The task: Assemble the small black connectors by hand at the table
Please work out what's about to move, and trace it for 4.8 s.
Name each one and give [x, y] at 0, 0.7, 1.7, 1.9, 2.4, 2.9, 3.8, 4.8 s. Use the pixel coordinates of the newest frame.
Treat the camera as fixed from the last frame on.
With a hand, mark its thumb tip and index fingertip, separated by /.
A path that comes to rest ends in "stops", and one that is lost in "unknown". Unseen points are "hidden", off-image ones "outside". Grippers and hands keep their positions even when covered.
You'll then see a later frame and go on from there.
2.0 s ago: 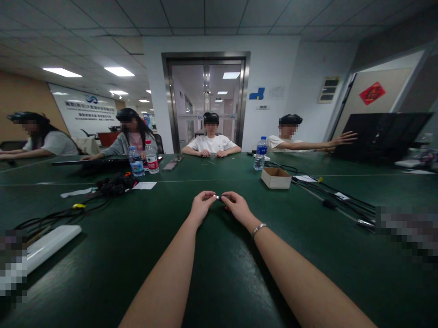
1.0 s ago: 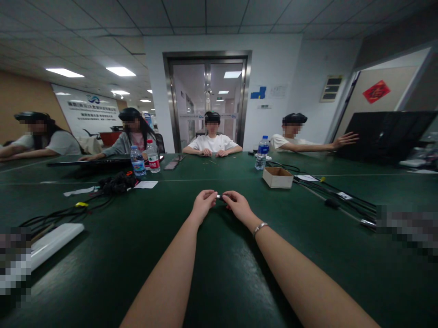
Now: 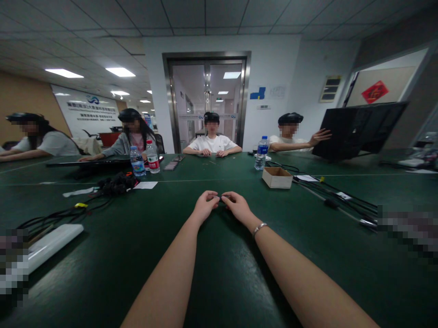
left hand: [221, 197]/[218, 195] [221, 199]/[219, 196] [221, 199]/[219, 197] [218, 196]/[216, 202] [215, 201]/[214, 197] [212, 197]/[214, 196] [215, 200]/[214, 198] [214, 197]/[212, 204]

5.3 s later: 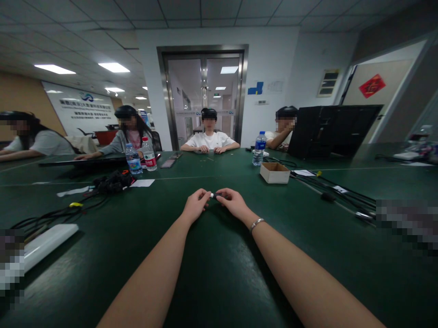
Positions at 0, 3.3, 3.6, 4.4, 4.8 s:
small black connector housing: [327, 197] [326, 195] [326, 195] [305, 196] [281, 197]
right hand: [217, 197]/[216, 194] [329, 195]/[335, 191] [328, 195]/[331, 191] [306, 197]/[308, 195] [282, 198]/[282, 195]

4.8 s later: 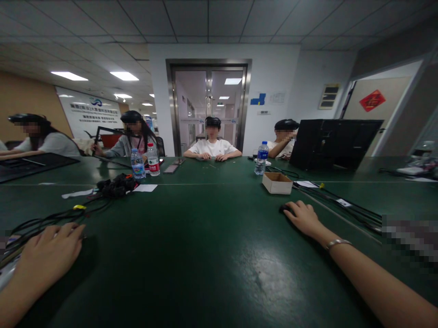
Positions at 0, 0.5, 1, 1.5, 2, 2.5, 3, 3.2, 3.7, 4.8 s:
small black connector housing: [284, 209] [246, 209] [226, 201] [238, 194] [233, 199] [220, 202] stops
small black connector with silver tip: hidden hidden hidden [230, 209] [220, 207] [210, 204] stops
left hand: [77, 239]/[85, 233] [104, 234]/[121, 223] [225, 213]/[222, 204] [233, 212]/[233, 206] [218, 206]/[215, 207] [213, 201]/[212, 203] [214, 203]/[212, 203] [214, 203]/[213, 203] [215, 205]/[213, 203] [215, 207]/[212, 200]
right hand: [285, 209]/[285, 207] [246, 212]/[245, 209] [227, 199]/[225, 202] [235, 195]/[236, 193] [230, 197]/[234, 198] [220, 206]/[220, 199] [217, 209]/[217, 202] [217, 208]/[217, 203] [218, 206]/[217, 203] [219, 203]/[218, 202]

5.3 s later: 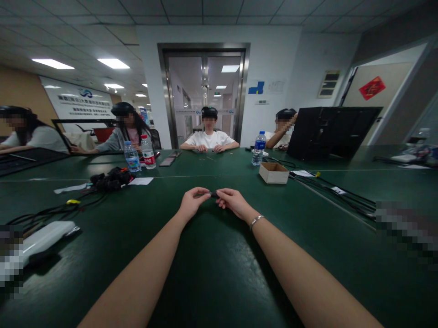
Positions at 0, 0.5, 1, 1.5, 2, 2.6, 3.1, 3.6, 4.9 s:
left hand: [211, 196]/[209, 192] [210, 193]/[208, 197] [208, 190]/[206, 189] [208, 193]/[207, 192] [207, 192]/[208, 200] [209, 193]/[210, 201] [208, 191]/[210, 200] stops

